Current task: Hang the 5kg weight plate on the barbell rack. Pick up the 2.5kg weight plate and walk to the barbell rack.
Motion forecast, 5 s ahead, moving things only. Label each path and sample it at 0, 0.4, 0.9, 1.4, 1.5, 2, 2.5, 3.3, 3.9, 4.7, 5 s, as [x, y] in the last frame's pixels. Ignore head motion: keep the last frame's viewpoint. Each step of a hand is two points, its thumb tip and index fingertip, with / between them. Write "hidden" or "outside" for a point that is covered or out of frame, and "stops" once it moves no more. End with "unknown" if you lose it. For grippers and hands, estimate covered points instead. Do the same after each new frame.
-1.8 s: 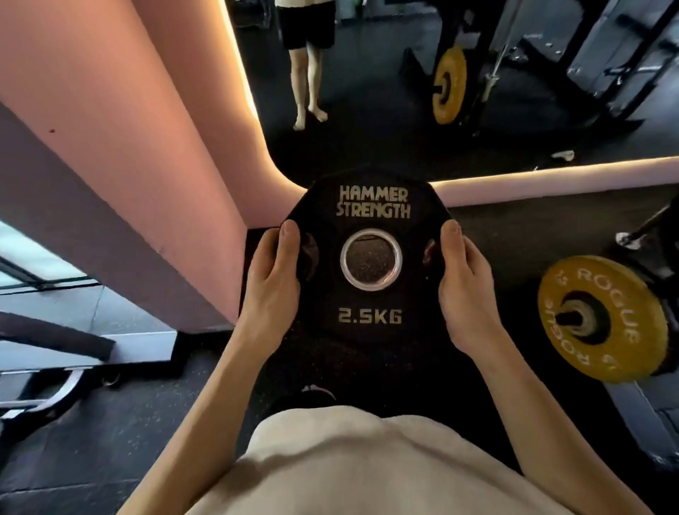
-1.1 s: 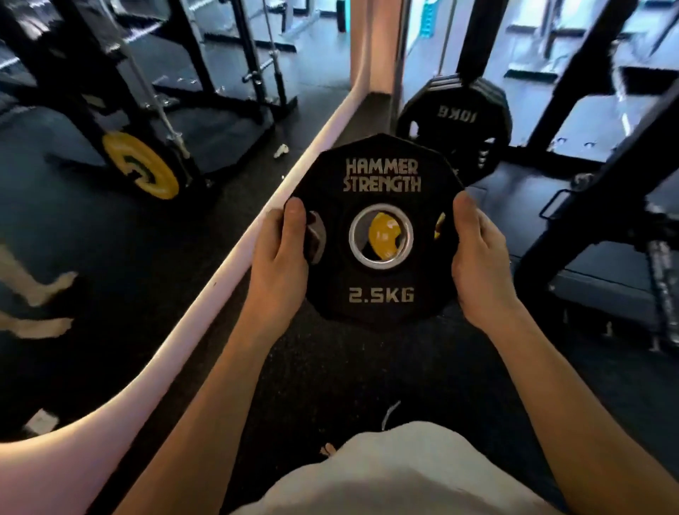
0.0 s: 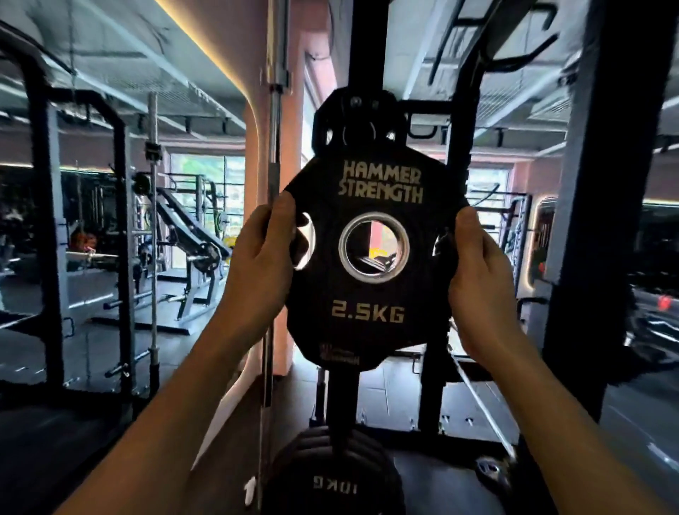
black 2.5kg weight plate: [373, 247] [354, 113] [354, 101] [356, 123] [357, 127] [356, 132] [356, 133] hidden hidden hidden hidden
left hand: [285, 188]/[304, 222] [285, 64]/[306, 102] [299, 58]/[315, 81] [314, 89]/[324, 106] [315, 95]/[324, 111] [318, 111]/[322, 122] [321, 231]/[323, 237] outside outside unknown
right hand: [464, 204]/[426, 232] [436, 74]/[406, 106] [413, 64]/[398, 92] [406, 97]/[392, 116] [403, 103]/[391, 120] [398, 114]/[388, 132] [389, 218]/[385, 235] outside unknown

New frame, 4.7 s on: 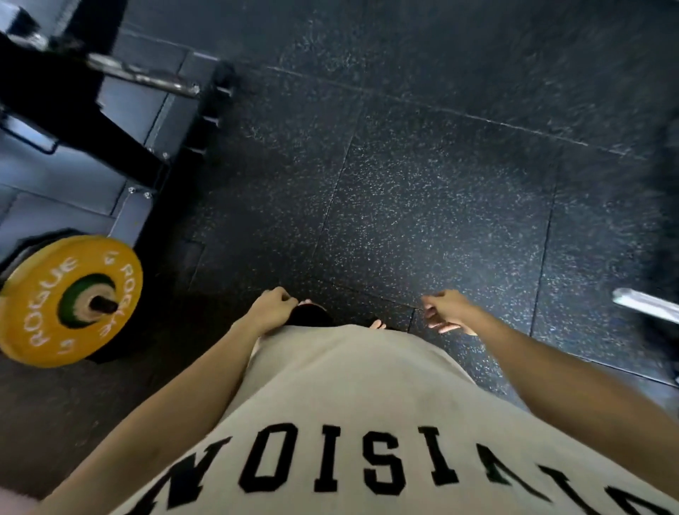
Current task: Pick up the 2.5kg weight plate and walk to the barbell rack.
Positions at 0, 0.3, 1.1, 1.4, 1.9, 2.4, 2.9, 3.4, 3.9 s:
left hand: [294, 297]/[290, 301] [309, 238]/[304, 246] [358, 30]/[355, 42] outside/[347, 5] outside outside outside outside outside
right hand: [423, 299]/[425, 309] [444, 254]/[447, 262] [474, 40]/[480, 43] outside outside outside outside outside outside

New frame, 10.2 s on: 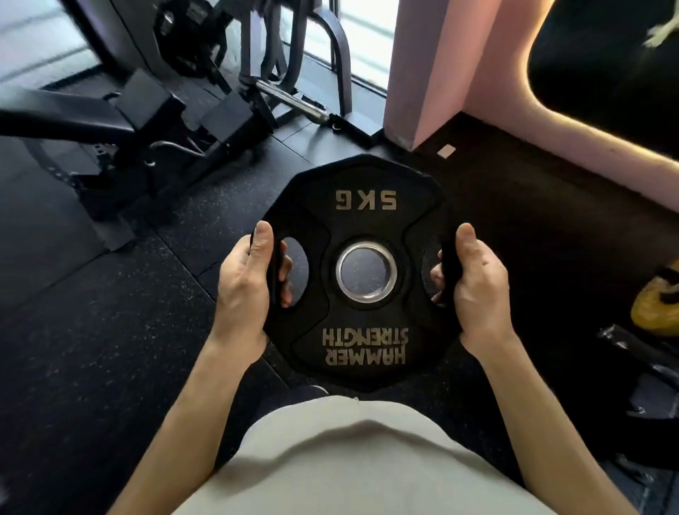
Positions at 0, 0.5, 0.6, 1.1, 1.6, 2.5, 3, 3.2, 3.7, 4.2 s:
black 5kg weight plate: [366, 272] [374, 87] [378, 56] [439, 3] outside outside outside outside outside outside
left hand: [264, 223]/[286, 248] [318, 37]/[328, 63] [327, 14]/[335, 39] outside outside outside outside outside outside outside
right hand: [465, 225]/[439, 259] [443, 50]/[426, 87] [446, 30]/[429, 67] outside/[482, 11] outside outside outside outside outside outside

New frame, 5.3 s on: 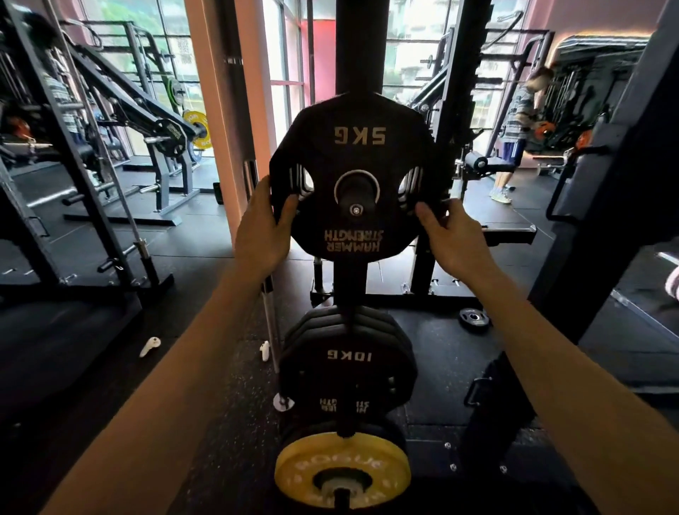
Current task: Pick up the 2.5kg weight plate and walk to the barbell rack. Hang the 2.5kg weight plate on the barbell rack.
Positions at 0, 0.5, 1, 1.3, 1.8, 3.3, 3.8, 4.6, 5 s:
black 5kg weight plate: [356, 183] [355, 227] hidden hidden hidden hidden hidden hidden hidden
left hand: [293, 201]/[280, 181] [299, 489]/[290, 488] outside outside outside outside outside outside outside
right hand: [422, 207]/[429, 213] [436, 453]/[445, 468] outside outside unknown

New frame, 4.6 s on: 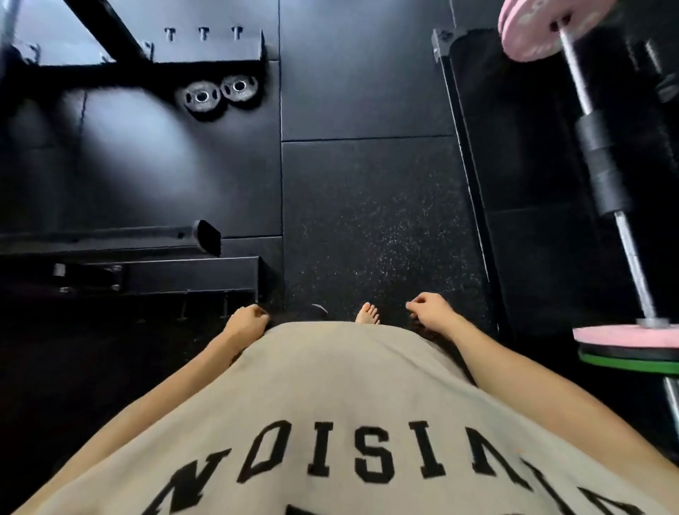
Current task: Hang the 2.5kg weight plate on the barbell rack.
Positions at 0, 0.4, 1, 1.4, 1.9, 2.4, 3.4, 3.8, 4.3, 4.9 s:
black 2.5kg weight plate: [240, 87] [240, 87] [240, 87] [240, 87] [240, 87] [240, 87] [241, 83] [217, 44] outside outside
left hand: [264, 313]/[264, 315] [264, 236]/[264, 244] [213, 104]/[215, 113] [191, 52]/[193, 64] [167, 24]/[169, 35] [206, 74]/[204, 81] [225, 85]/[220, 80] [199, 47]/[193, 46] outside outside
right hand: [405, 300]/[407, 305] [375, 190]/[379, 195] [304, 64]/[308, 69] outside/[277, 3] outside [249, 56]/[251, 58] [253, 76]/[260, 77] [230, 35]/[237, 37] outside outside

